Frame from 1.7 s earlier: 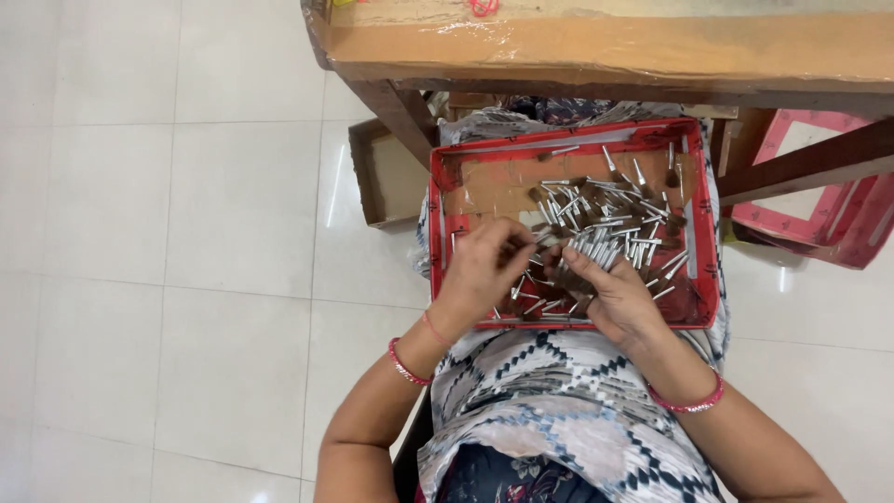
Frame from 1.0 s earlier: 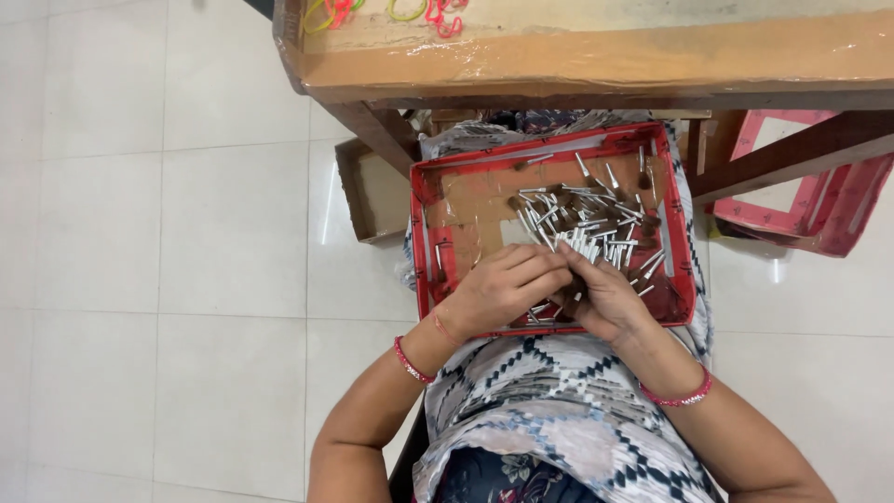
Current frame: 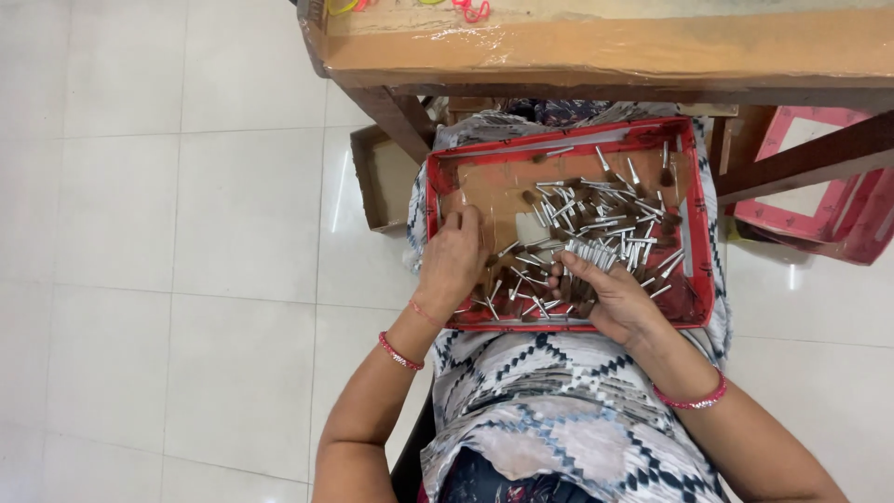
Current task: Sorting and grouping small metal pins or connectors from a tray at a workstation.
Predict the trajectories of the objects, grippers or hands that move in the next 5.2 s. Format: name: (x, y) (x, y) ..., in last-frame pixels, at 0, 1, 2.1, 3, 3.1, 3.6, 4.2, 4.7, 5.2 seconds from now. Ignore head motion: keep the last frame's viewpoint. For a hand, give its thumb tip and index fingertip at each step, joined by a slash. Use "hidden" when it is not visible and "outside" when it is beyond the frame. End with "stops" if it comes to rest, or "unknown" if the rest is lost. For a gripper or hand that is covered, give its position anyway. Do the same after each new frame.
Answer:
bundle of brush heads: (587, 265) (611, 263) (600, 254) (605, 246) (604, 244) (591, 259) (603, 254) (630, 228) (597, 272)
left hand: (483, 247)/(476, 224) (528, 256)/(529, 238) (567, 269)/(563, 257) (578, 278)/(585, 250) (581, 288)/(580, 268) (575, 273)/(572, 223) (600, 309)/(601, 240) (570, 256)/(565, 245) (587, 316)/(617, 248)
right hand: (572, 257)/(558, 261) (598, 254)/(585, 247) (584, 248)/(573, 241) (592, 239)/(580, 237) (594, 235)/(579, 234) (585, 254)/(571, 252) (607, 219)/(589, 221) (642, 197)/(626, 202) (583, 250)/(575, 238)

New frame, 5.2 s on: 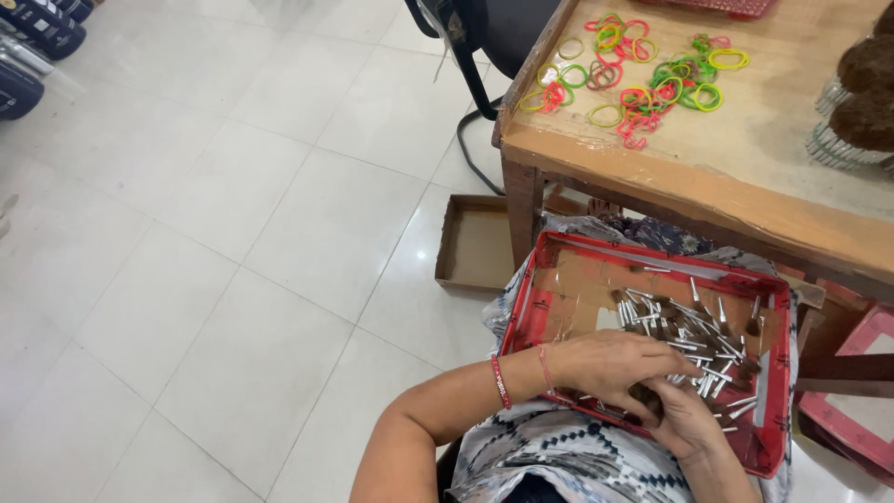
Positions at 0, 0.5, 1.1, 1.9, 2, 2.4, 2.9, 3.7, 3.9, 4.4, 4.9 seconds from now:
bundle of brush heads: (662, 391) (694, 364) (702, 367) (656, 403) (662, 393) (687, 412) (640, 396) (671, 388) (677, 395) (684, 392) (666, 391)
left hand: (649, 422)/(698, 369) (663, 394)/(661, 370) (656, 366)/(651, 353) (648, 428)/(698, 384) (638, 417)/(674, 357) (558, 359)/(548, 347) (602, 383)/(612, 373) (571, 369)/(588, 363) (570, 367)/(576, 357) (593, 336)/(589, 327) (637, 376)/(635, 354)
right hand: (648, 370)/(642, 357) (698, 344)/(686, 345) (720, 343)/(698, 342) (648, 383)/(647, 364) (651, 383)/(646, 372) (668, 397)/(662, 394) (633, 382)/(619, 379) (656, 376)/(648, 375) (662, 383)/(657, 378) (668, 380)/(663, 374) (655, 378)/(644, 368)

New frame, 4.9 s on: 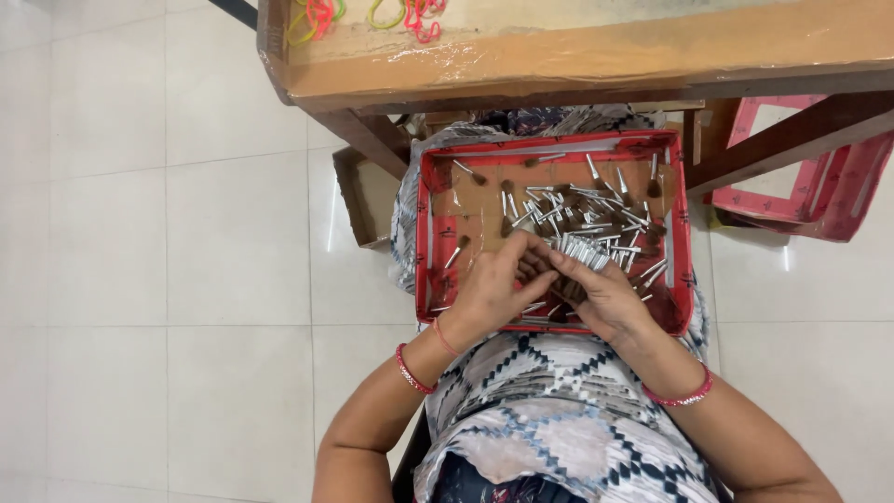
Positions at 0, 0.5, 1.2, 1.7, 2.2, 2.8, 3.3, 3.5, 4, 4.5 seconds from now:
bundle of brush heads: (578, 264) (595, 260) (599, 269) (637, 260) (601, 259) (634, 262) (622, 258) (644, 252) (642, 258) (618, 255)
left hand: (542, 270)/(533, 249) (548, 247)/(557, 231) (566, 275)/(578, 263) (556, 230)/(575, 214) (584, 297)/(590, 260) (552, 206)/(562, 184) (616, 292)/(649, 219) (632, 284)/(674, 209) (569, 239)/(565, 228) (570, 255)/(567, 239)
right hand: (563, 259)/(553, 251) (594, 249)/(581, 243) (599, 254)/(579, 257) (625, 258)/(621, 242) (591, 260)/(583, 247) (615, 256)/(609, 252) (610, 253)/(602, 236) (627, 249)/(622, 224) (622, 251)/(619, 236) (596, 242)/(596, 228)

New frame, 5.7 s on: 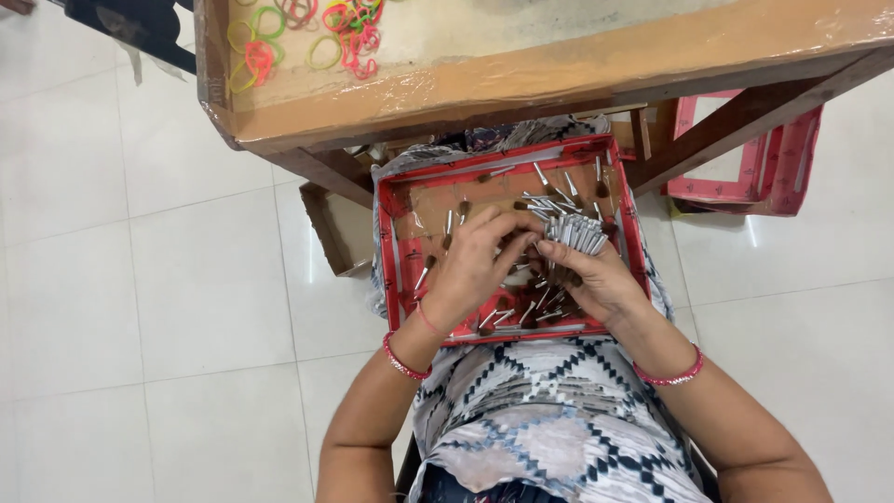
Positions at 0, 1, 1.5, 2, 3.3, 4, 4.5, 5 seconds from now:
bundle of brush heads: (571, 243) (568, 251) (628, 238) (580, 265) (559, 249) (564, 252) (561, 274) (592, 251)
left hand: (525, 236)/(529, 222) (569, 292)/(578, 204) (533, 260)/(531, 243) (539, 274)/(545, 260) (525, 279)/(530, 268) (541, 280)/(536, 229) (562, 316)/(587, 245) (493, 200)/(494, 183)
right hand: (553, 243)/(549, 225) (552, 257)/(547, 230) (606, 240)/(602, 231) (570, 261)/(558, 256) (546, 251)/(536, 247) (546, 260)/(542, 242) (539, 284)/(533, 252) (572, 244)/(570, 232)

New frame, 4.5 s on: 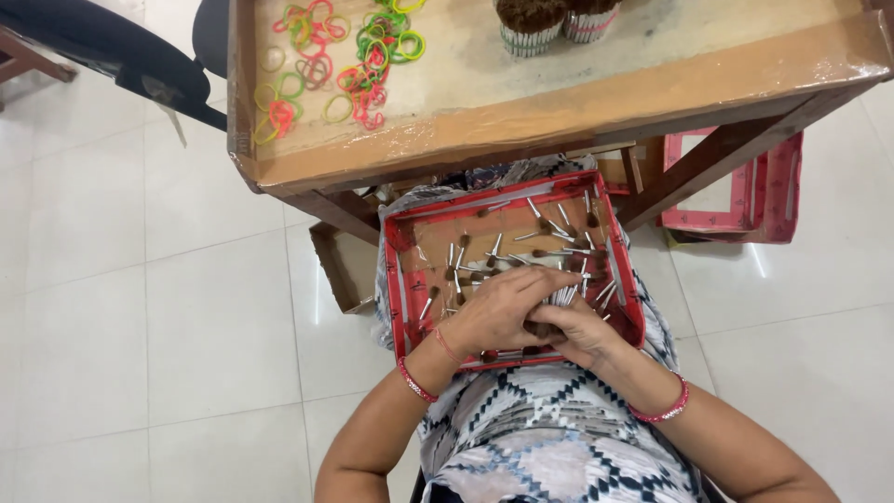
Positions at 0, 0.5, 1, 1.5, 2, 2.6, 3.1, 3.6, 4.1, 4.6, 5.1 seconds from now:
bundle of brush heads: (555, 303) (584, 281) (585, 289) (585, 288) (596, 293) (541, 316) (628, 282) (593, 285) (627, 270) (565, 287) (562, 298)
left hand: (556, 343)/(575, 273) (490, 235)/(490, 219) (525, 240)/(536, 223) (550, 257)/(561, 244) (549, 249)/(557, 232) (545, 351)/(551, 279) (565, 278)/(582, 246) (558, 297)/(570, 283) (535, 288)/(528, 274) (531, 295)/(527, 274) (522, 315)/(528, 301)
right hand: (535, 314)/(528, 283) (565, 275)/(562, 263) (569, 284)/(567, 274) (569, 287)/(564, 274) (574, 290)/(571, 278) (524, 327)/(519, 298) (599, 291)/(599, 275) (584, 278)/(569, 273) (600, 273)/(601, 260) (545, 289)/(543, 274) (553, 292)/(541, 292)

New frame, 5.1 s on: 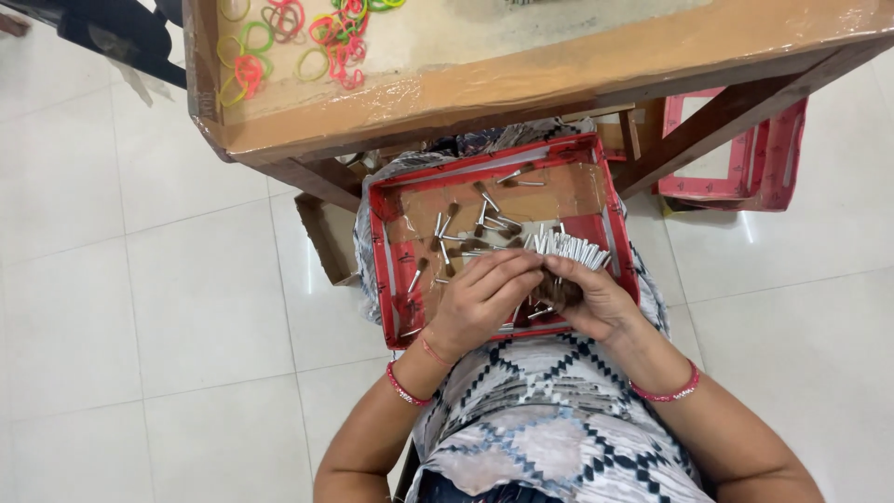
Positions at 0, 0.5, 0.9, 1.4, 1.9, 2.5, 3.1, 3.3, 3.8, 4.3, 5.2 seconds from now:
bundle of brush heads: (566, 265) (557, 286) (598, 243) (594, 237) (596, 241) (591, 241) (567, 262) (580, 255) (556, 248) (548, 255) (540, 273)
brush head with metal ferrule: (514, 173) (514, 173) (514, 173) (514, 173) (531, 180) (527, 199) stops
brush head with metal ferrule: (524, 183) (524, 183) (524, 183) (547, 203) hidden hidden hidden hidden hidden hidden hidden
left hand: (526, 285)/(533, 271) (550, 315)/(564, 242) (505, 207)/(509, 192) (533, 212)/(535, 194) (533, 187)/(540, 167) (511, 228)/(523, 209) (537, 284)/(538, 231) (448, 232)/(440, 217) (484, 255)/(485, 233) (506, 272)/(501, 247) (534, 310)/(543, 231)
right hand: (556, 260)/(544, 259) (545, 293)/(538, 267) (573, 239)/(576, 227) (569, 231)/(569, 219) (574, 235)/(578, 225) (570, 235)/(571, 226) (552, 272)/(545, 249) (556, 267)/(553, 250) (534, 253)/(535, 237) (530, 261)/(530, 246) (525, 284)/(518, 262)

